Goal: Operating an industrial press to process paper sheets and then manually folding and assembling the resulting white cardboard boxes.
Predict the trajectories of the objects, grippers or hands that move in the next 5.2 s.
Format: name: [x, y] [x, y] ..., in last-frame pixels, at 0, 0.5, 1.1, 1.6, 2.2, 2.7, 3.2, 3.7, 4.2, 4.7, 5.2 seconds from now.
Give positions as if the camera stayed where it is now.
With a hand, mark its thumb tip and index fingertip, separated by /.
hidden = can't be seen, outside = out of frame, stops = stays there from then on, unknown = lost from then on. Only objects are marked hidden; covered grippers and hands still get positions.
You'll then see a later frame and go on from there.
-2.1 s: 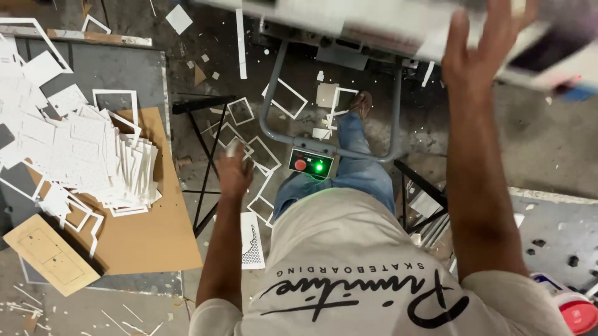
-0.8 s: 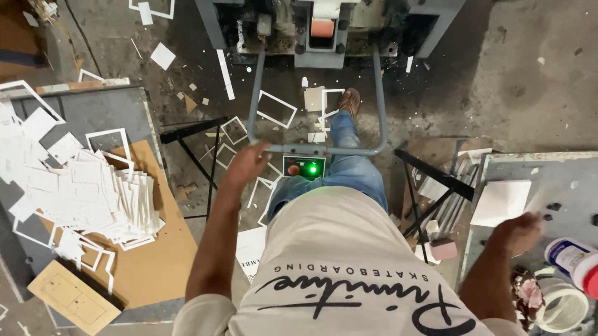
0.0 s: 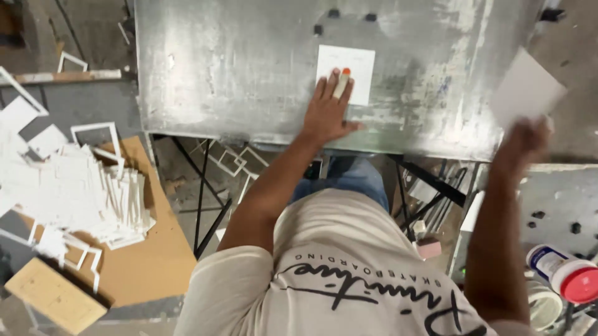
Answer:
white paper sheet: [345, 75] [255, 121] [70, 177] hidden hidden hidden hidden hidden hidden hidden hidden
white paper sheet: [525, 91] [340, 44] [332, 40] hidden hidden hidden hidden [320, 122] [150, 127] [75, 183] hidden
white paper sheet: hidden hidden hidden [493, 220] [505, 220] [507, 230] [583, 172] [366, 79] [307, 47] [296, 46] hidden
left hand: [360, 126]/[347, 79] [250, 140]/[256, 120] [112, 183]/[63, 182] [252, 183]/[244, 167] [264, 185]/[261, 174] [273, 170]/[274, 158] unknown
right hand: [524, 125]/[521, 120] [347, 71]/[337, 58] [326, 69]/[339, 32] [439, 64]/[469, 42] [476, 223]/[507, 218] [521, 239]/[518, 245] [590, 197]/outside [382, 85]/[377, 81] [331, 75]/[320, 62] [311, 68]/[322, 33] [419, 115]/[447, 90]

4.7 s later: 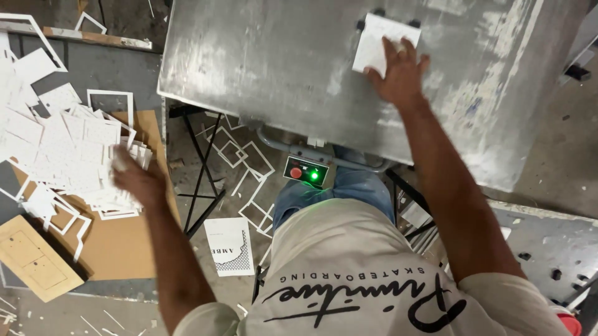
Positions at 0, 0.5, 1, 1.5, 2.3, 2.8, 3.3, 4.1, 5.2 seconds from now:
white paper sheet: [386, 46] hidden hidden hidden [433, 88] [352, 139] [111, 143] hidden hidden
white paper sheet: [508, 248] [508, 248] [506, 260] [552, 273] [538, 116] [417, 72] [404, 72] hidden hidden
white paper sheet: hidden hidden hidden [513, 251] [513, 251] [513, 251] [513, 251] [513, 251] [561, 272]
left hand: [155, 160]/[122, 146] [276, 188]/[270, 172] [271, 188]/[269, 177] [301, 171]/[301, 160] [419, 136]/[412, 88] [333, 158]/[348, 143] [128, 159]/[105, 146] [292, 193]/[290, 177] [340, 163]/[343, 150]
right hand: [368, 71]/[387, 38] [470, 137]/[506, 118] [473, 258]/[494, 260] [556, 284]/[553, 283] [534, 140]/[538, 131] [405, 98]/[397, 83] [384, 102]/[395, 74] [487, 195]/[530, 187] [558, 284]/[564, 283]

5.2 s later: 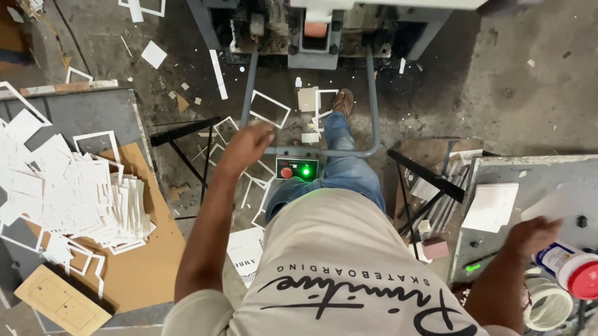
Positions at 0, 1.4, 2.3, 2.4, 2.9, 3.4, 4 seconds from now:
white paper sheet: [551, 207] [315, 21] hidden hidden hidden hidden [335, 12]
white paper sheet: [491, 206] [491, 206] [491, 206] [491, 206] [501, 208] [484, 211] [563, 152]
left hand: [272, 137]/[274, 124] [159, 130]/[153, 110] [236, 163]/[224, 147] [251, 173]/[246, 156] [252, 171]/[253, 159] [262, 166]/[261, 153] [354, 44]/[348, 2]
right hand: [550, 220]/[557, 218] [322, 56]/[314, 34] [445, 65]/[475, 41] [448, 117]/[477, 93] [471, 212]/[490, 211] [493, 221]/[494, 218] [557, 182]/[566, 179]

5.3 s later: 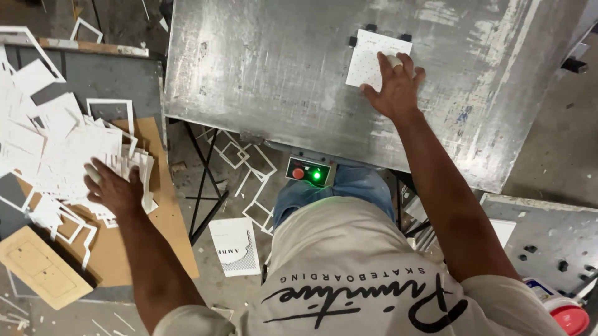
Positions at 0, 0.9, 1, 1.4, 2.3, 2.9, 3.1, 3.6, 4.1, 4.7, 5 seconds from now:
white paper sheet: [378, 61] hidden hidden hidden [401, 41] [368, 68] [352, 128] [265, 117] [112, 165] hidden hidden
white paper sheet: [502, 231] [502, 231] [518, 255] [506, 249] [580, 107] [403, 49] [380, 57] [378, 55] hidden hidden hidden
left hand: [135, 165]/[93, 159] [283, 189]/[283, 176] [282, 184]/[284, 172] [289, 180]/[288, 168] [407, 89]/[407, 43] [384, 122]/[375, 81] [349, 166]/[357, 134] [260, 130]/[259, 113] [148, 184]/[120, 178] [242, 170]/[237, 156] [265, 166]/[263, 152]
right hand: [366, 90]/[381, 56] [477, 237]/[522, 244] [487, 251]/[511, 255] [497, 257]/[497, 257] [567, 144]/[572, 141] [403, 77]/[398, 60] [383, 82]/[376, 67] [366, 86]/[377, 54] unknown

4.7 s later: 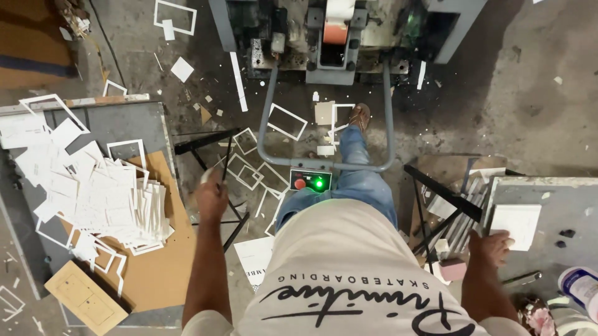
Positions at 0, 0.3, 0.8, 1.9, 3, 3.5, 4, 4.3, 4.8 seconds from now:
white paper sheet: [515, 226] [508, 225] [589, 207] [338, 60] hidden hidden hidden hidden [350, 51]
white paper sheet: hidden hidden [507, 221] [507, 221] hidden [523, 232] [511, 233] [549, 242] [523, 84]
left hand: [225, 185]/[218, 172] [245, 178]/[241, 165] [302, 112]/[310, 97] [288, 149]/[301, 133] [227, 186]/[211, 172] [269, 192]/[267, 178] [274, 180]/[272, 167] [294, 161]/[297, 148] [369, 89]/[361, 50]
right hand: [470, 228]/[512, 234] [489, 235]/[494, 237] outside [346, 80]/[337, 69] [461, 24]/outside [483, 238]/[527, 239] [478, 242]/[506, 240] [553, 253]/[544, 260] [532, 112]/[540, 107]

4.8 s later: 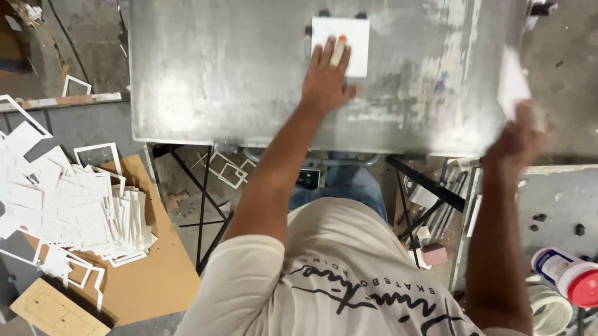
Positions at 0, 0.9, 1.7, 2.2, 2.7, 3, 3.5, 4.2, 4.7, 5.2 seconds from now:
white paper sheet: [339, 47] [188, 137] hidden hidden hidden hidden hidden hidden hidden hidden
white paper sheet: [513, 84] [326, 55] hidden hidden hidden hidden [336, 40] [299, 138] [70, 189] hidden
white paper sheet: [498, 213] [498, 213] [498, 213] [498, 213] [500, 224] [521, 225] [526, 86] [310, 50] [301, 57] hidden
left hand: [359, 88]/[351, 46] [188, 156]/[186, 136] [166, 198]/[141, 184] [251, 185]/[250, 169] [253, 180]/[252, 166] [270, 165]/[271, 150] [353, 81]/[349, 42] [290, 157]/[300, 139] [90, 203]/[70, 191] [155, 198]/[125, 196]
right hand: [522, 114]/[528, 108] [336, 82]/[324, 67] [423, 22]/outside [464, 210]/[516, 213] [473, 229]/[485, 229] [519, 239]/[517, 242] [538, 119]/[534, 109] [331, 81]/[318, 64] [313, 85]/[319, 49] unknown

